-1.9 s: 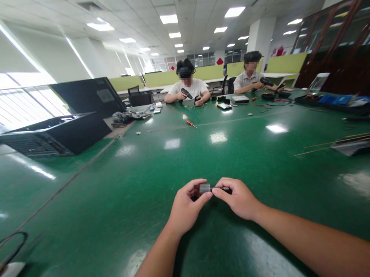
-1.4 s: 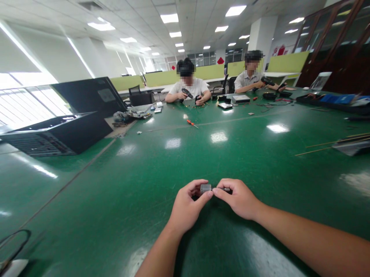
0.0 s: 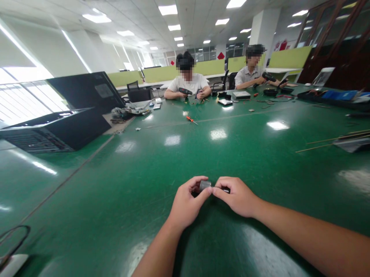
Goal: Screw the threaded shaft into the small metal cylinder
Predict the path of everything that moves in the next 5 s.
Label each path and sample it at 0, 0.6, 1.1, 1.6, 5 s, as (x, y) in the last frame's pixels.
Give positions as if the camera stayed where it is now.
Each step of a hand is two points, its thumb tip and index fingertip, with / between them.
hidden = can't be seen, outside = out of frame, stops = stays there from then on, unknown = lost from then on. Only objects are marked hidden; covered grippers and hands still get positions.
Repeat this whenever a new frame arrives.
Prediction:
right hand: (212, 189)/(219, 198) (211, 194)/(222, 201) (211, 194)/(221, 201) (211, 192)/(216, 199) (228, 258)/(202, 244)

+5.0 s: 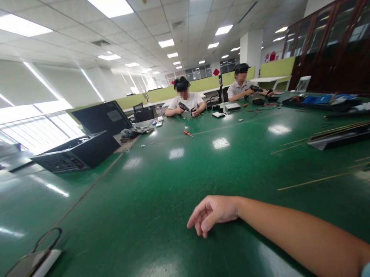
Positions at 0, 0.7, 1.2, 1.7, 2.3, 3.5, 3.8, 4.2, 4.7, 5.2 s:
small metal cylinder with shaft: hidden hidden (125, 276) (177, 218) (179, 219) (176, 217) (175, 215) (174, 210) (120, 254) outside
small dark coil spring: hidden hidden hidden (191, 209) (194, 211) (193, 207) (196, 204) (202, 194) (213, 187) (189, 233)
right hand: (203, 234)/(189, 230) (196, 206)/(197, 202) (200, 198)/(201, 191) (197, 200)/(194, 201) (193, 211)/(195, 212) (195, 207)/(198, 211) (195, 204)/(199, 209) (203, 191)/(205, 201) (213, 183)/(213, 194) (193, 236)/(191, 236)

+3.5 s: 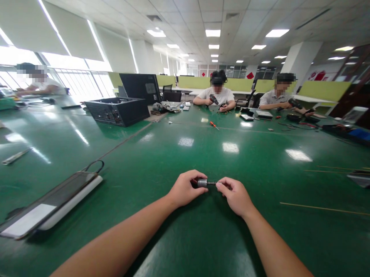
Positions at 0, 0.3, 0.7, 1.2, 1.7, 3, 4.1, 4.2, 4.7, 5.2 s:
small metal cylinder with shaft: (203, 183) (203, 182) (202, 177) (156, 191) (120, 240) (120, 240) (220, 190) (219, 195) stops
small dark coil spring: (214, 184) (218, 182) (227, 175) (242, 172) (219, 197) hidden (220, 181) (222, 190) (229, 197) (229, 198)
left hand: (207, 190)/(208, 181) (208, 188)/(207, 179) (205, 182)/(204, 172) (162, 197)/(157, 185) (155, 224)/(150, 200) (120, 199)/(118, 190) (217, 193)/(219, 184) (221, 199)/(224, 188) (221, 202)/(222, 192) (223, 204)/(223, 193)
right hand: (217, 184)/(217, 189) (219, 181)/(219, 187) (230, 173)/(228, 182) (243, 169)/(238, 179) (225, 200)/(218, 201) (214, 209)/(207, 198) (222, 206)/(218, 179) (227, 205)/(225, 178) (228, 204)/(223, 194) (228, 201)/(225, 201)

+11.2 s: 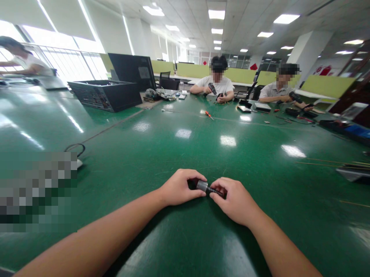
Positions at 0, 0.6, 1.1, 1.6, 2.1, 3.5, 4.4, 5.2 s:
small metal cylinder with shaft: (203, 186) (203, 186) (201, 186) (189, 169) (123, 183) (109, 197) (133, 183) (194, 185)
small dark coil spring: (216, 192) (217, 192) (215, 190) (222, 182) (217, 181) (104, 191) hidden (204, 185)
left hand: (205, 195)/(207, 183) (205, 194)/(207, 183) (202, 192)/(209, 183) (193, 175)/(194, 167) (134, 190)/(129, 169) (93, 178)/(88, 173) (145, 189)/(142, 169) (197, 192)/(199, 178)
right hand: (213, 194)/(211, 193) (213, 195)/(211, 193) (214, 194)/(213, 194) (219, 185)/(218, 183) (216, 186)/(214, 184) (210, 237)/(197, 213) (208, 208)/(203, 193) (213, 194)/(209, 183)

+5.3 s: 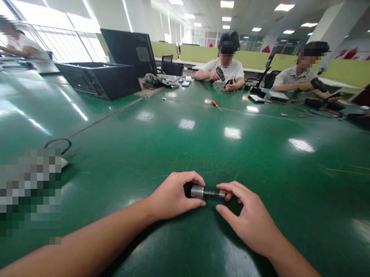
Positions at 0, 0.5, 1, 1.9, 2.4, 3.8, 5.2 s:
small metal cylinder with shaft: (198, 192) (206, 202) (205, 200) (204, 199) (204, 200) (205, 201) (196, 175)
small dark coil spring: (210, 193) (217, 204) (217, 205) (217, 206) (217, 207) (216, 210) (228, 196)
left hand: (202, 204)/(204, 190) (211, 218)/(213, 199) (210, 216)/(211, 197) (209, 214)/(212, 197) (208, 215)/(212, 200) (208, 217)/(214, 202) (204, 185)/(204, 169)
right hand: (220, 206)/(216, 191) (215, 208)/(211, 207) (217, 211)/(214, 209) (219, 211)/(216, 211) (219, 213)/(215, 212) (218, 215)/(214, 214) (228, 201)/(226, 199)

